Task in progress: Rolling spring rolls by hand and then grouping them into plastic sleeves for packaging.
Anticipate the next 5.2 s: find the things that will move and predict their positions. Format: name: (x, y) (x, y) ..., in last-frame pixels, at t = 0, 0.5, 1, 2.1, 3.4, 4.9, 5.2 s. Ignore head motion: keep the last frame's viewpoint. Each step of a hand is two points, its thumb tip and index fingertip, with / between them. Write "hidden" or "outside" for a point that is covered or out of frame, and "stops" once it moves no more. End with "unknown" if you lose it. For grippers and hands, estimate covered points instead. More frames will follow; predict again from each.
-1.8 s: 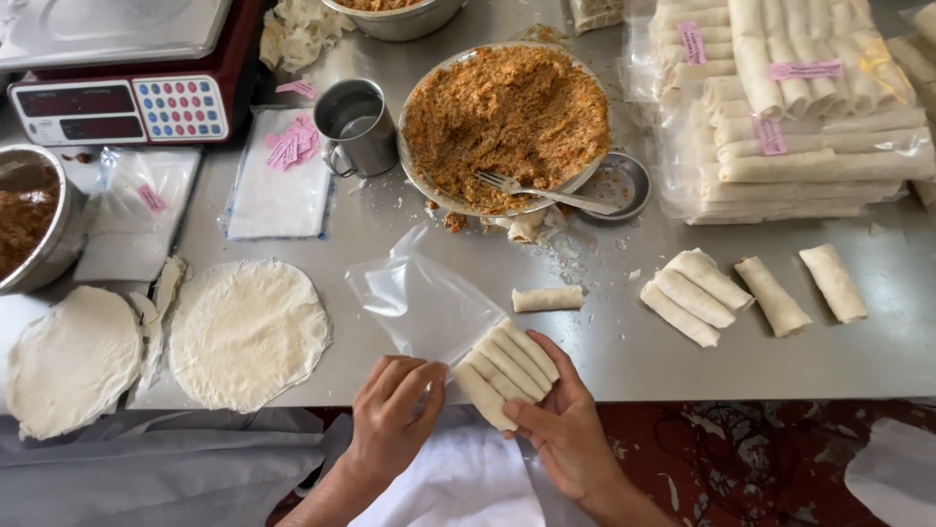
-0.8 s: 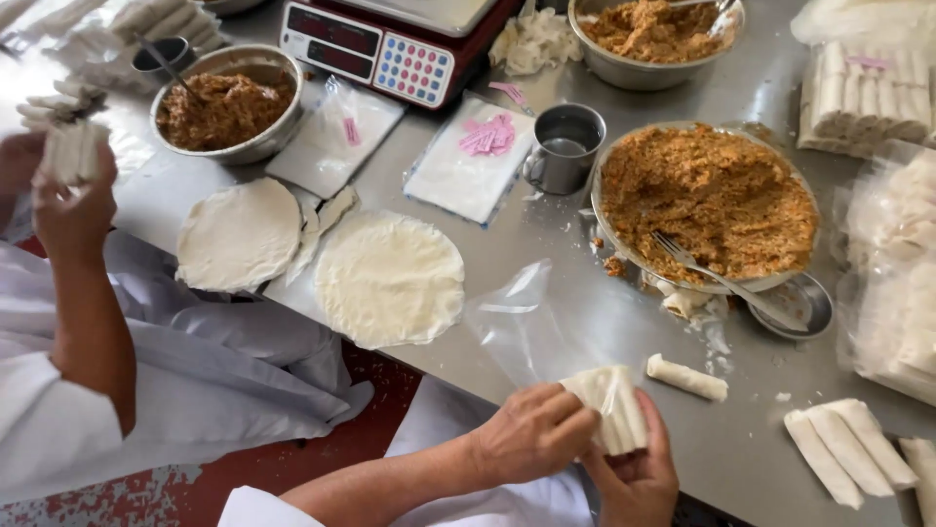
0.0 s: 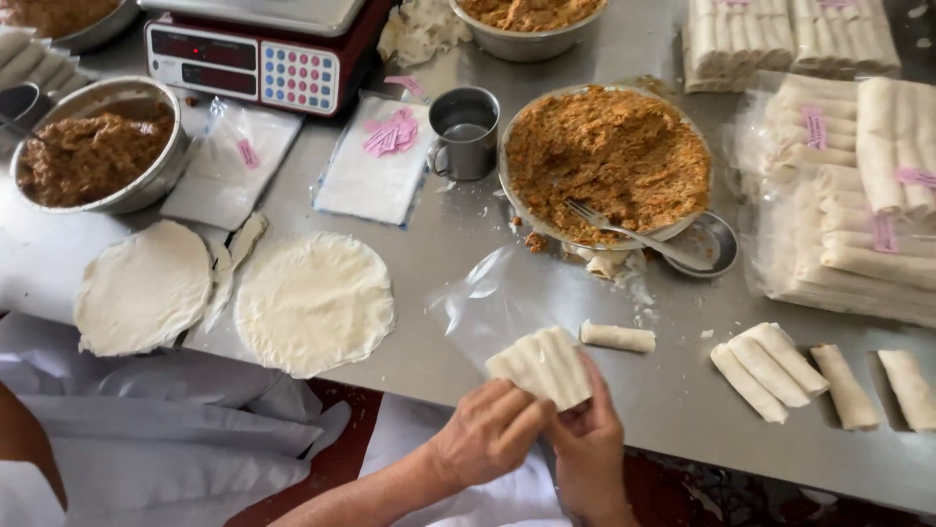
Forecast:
clear plastic sleeve: (500, 319) (534, 319) (548, 363) (588, 386) (544, 380) (499, 337) (479, 291)
bunch of five spring rolls: (541, 369) (542, 339) (538, 331) (575, 345) (509, 359) (465, 305) (452, 268)
single spring roll: (619, 337) (619, 337) (619, 337) (619, 337) (619, 337) (729, 259) (647, 377)
left hand: (536, 407)/(544, 407) (549, 430)/(561, 435) (564, 466)/(572, 463) (535, 354)/(500, 303) (500, 341)/(519, 336) (445, 292)/(483, 275) (425, 261)/(471, 234)
right hand: (535, 405)/(578, 347) (551, 379)/(573, 325) (533, 364)/(579, 311) (556, 380)/(620, 335) (533, 398)/(530, 324) (752, 278)/(732, 260) (676, 407)/(676, 377)

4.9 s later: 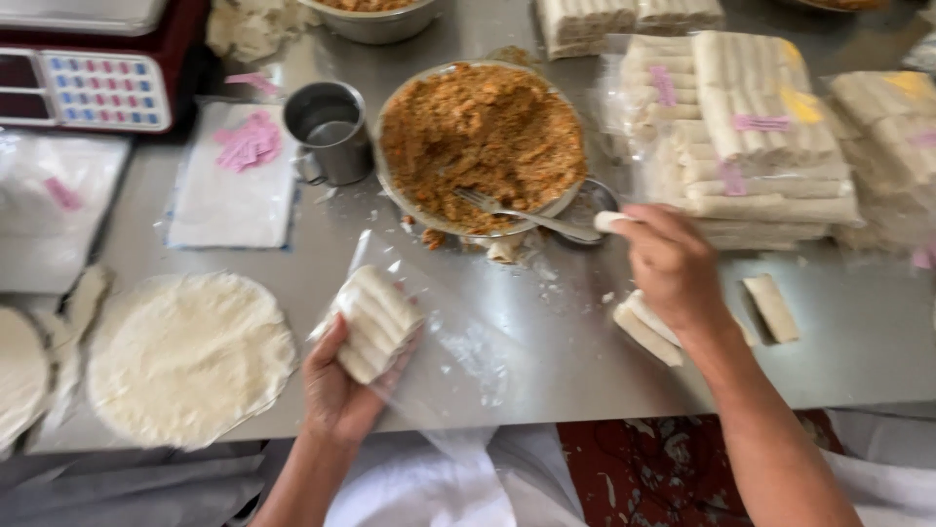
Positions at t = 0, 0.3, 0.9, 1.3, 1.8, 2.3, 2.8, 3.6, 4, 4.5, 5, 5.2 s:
clear plastic sleeve: (409, 351) (368, 314) (412, 339) (421, 342) (436, 352) (456, 365) (478, 361) (497, 343) (507, 345) stops
bunch of five spring rolls: (370, 322) (343, 289) (386, 325) (386, 332) (406, 343) (425, 368) (455, 359) (448, 330) (458, 343) stops
single spring roll: (614, 222) (563, 352) (484, 346) (473, 396) (505, 344) (496, 337) (488, 318) (488, 307) stops
bunch of five spring rolls: (651, 328) (651, 328) (651, 328) (651, 328) (651, 328) (651, 328) (651, 328) (651, 328) (660, 323) (644, 333) (640, 331) (629, 344)
left hand: (343, 315)/(385, 284) (307, 291)/(360, 245) (334, 324)/(407, 279) (327, 340)/(385, 264) (343, 360)/(406, 277) (370, 390)/(426, 299) (430, 345)/(421, 300) (511, 353)/(500, 298) (588, 371)/(605, 350) (613, 336)/(624, 336) (622, 325)/(638, 312) (629, 330)/(645, 318)
right hand: (637, 235)/(617, 222) (594, 372)/(589, 343) (519, 384)/(508, 348) (517, 424)/(513, 404) (536, 394)/(534, 367) (535, 385)/(527, 362) (523, 408)/(516, 344) (488, 385)/(486, 367) (673, 351)/(686, 332) (667, 354)/(675, 333) (679, 335)/(672, 308) (648, 357)/(649, 322)

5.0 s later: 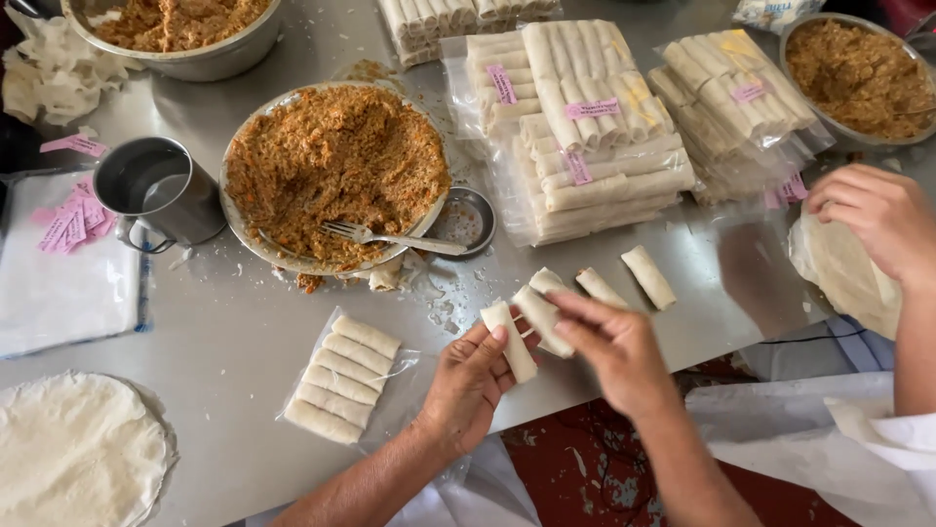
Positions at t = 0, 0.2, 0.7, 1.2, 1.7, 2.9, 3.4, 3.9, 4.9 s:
bunch of five spring rolls: (526, 328) (514, 345) (503, 352) (462, 384) (496, 374) (498, 369) (490, 384) (481, 378) (470, 374)
left hand: (503, 329)/(522, 310) (506, 335)/(526, 316) (489, 352)/(501, 310) (481, 349)/(483, 335) (505, 348)/(514, 319) (501, 349)/(513, 318) (509, 364)/(510, 339) (486, 355)/(498, 338) (461, 367)/(456, 310)
right hand: (560, 325)/(553, 298) (531, 357)/(528, 320) (492, 390)/(519, 328) (548, 343)/(547, 317) (526, 378)/(524, 333) (535, 373)/(526, 331) (520, 392)/(506, 346) (559, 326)/(552, 298) (464, 428)/(506, 341)

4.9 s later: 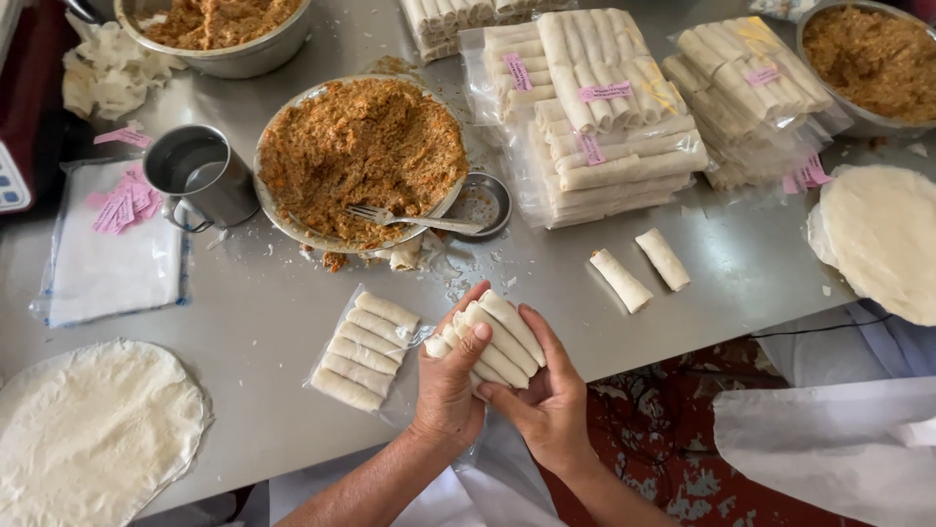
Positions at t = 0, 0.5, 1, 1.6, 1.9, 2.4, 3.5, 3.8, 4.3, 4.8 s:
clear plastic sleeve: (377, 359) (404, 360) (404, 364) (406, 368) (407, 368) (411, 370) (400, 363) stops
bunch of five spring rolls: (490, 344) (578, 420) (519, 411) (482, 408) (510, 415) (549, 444) (546, 423) (530, 477) (494, 498) (491, 494)
left hand: (482, 328)/(477, 282) (472, 426)/(464, 439) (460, 437)/(464, 442) (461, 440)/(463, 462) (459, 447)/(467, 457) (462, 461)/(457, 442) (347, 389)/(346, 351) (428, 462)/(427, 456) (384, 460)/(402, 486) (400, 458)/(407, 478)
right hand: (485, 389)/(525, 310) (605, 445)/(563, 373) (533, 443)/(525, 372) (484, 456)/(496, 381) (517, 448)/(526, 383) (570, 469)/(543, 397) (575, 440)/(543, 381) (555, 493)/(515, 429) (523, 517)/(479, 449) (521, 516)/(477, 447)

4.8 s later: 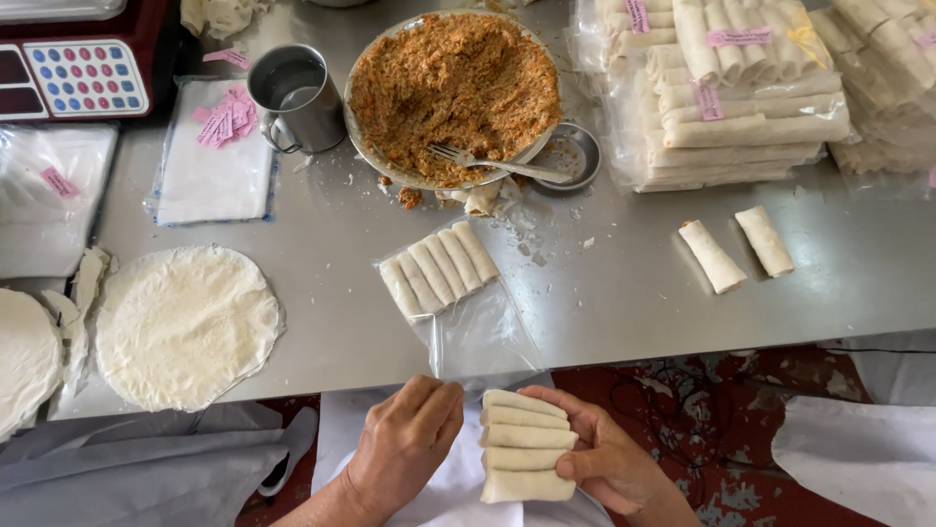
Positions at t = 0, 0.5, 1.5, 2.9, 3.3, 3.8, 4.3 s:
clear plastic sleeve: (458, 305) (455, 306) (458, 303) (455, 289) (439, 283) stops
bunch of five spring rolls: (528, 445) (535, 392) (483, 346) (482, 315) (461, 305) stops
spring roll with exposed filling: (711, 256) (711, 256) (711, 256) (707, 246) (673, 253) (587, 258) (567, 257)
left hand: (445, 390)/(451, 409) (475, 392)/(476, 398) (484, 400)/(489, 389) (491, 365)/(506, 288) (596, 306)/(602, 268) (582, 280)/(583, 253) (568, 280)/(572, 258)
right hand: (561, 465)/(521, 396) (540, 425)/(563, 362) (485, 385)/(520, 326) (694, 283)/(721, 247) (675, 283)/(696, 250) (622, 274)/(628, 251) (580, 269)/(586, 248)

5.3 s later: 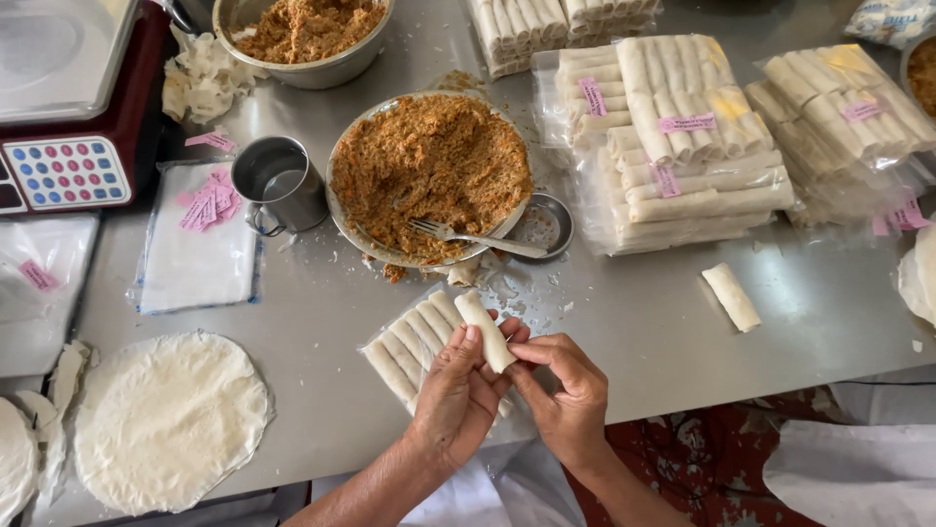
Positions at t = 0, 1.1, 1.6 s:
clear plastic sleeve: (427, 359) (446, 362) (447, 368)
spring roll with exposed filling: (484, 331) (562, 445) (541, 412)
left hand: (472, 328)/(494, 316) (499, 431)/(505, 437) (513, 440)/(510, 447)
right hand: (505, 364)/(510, 347) (585, 458)/(574, 432) (548, 439)/(562, 421)

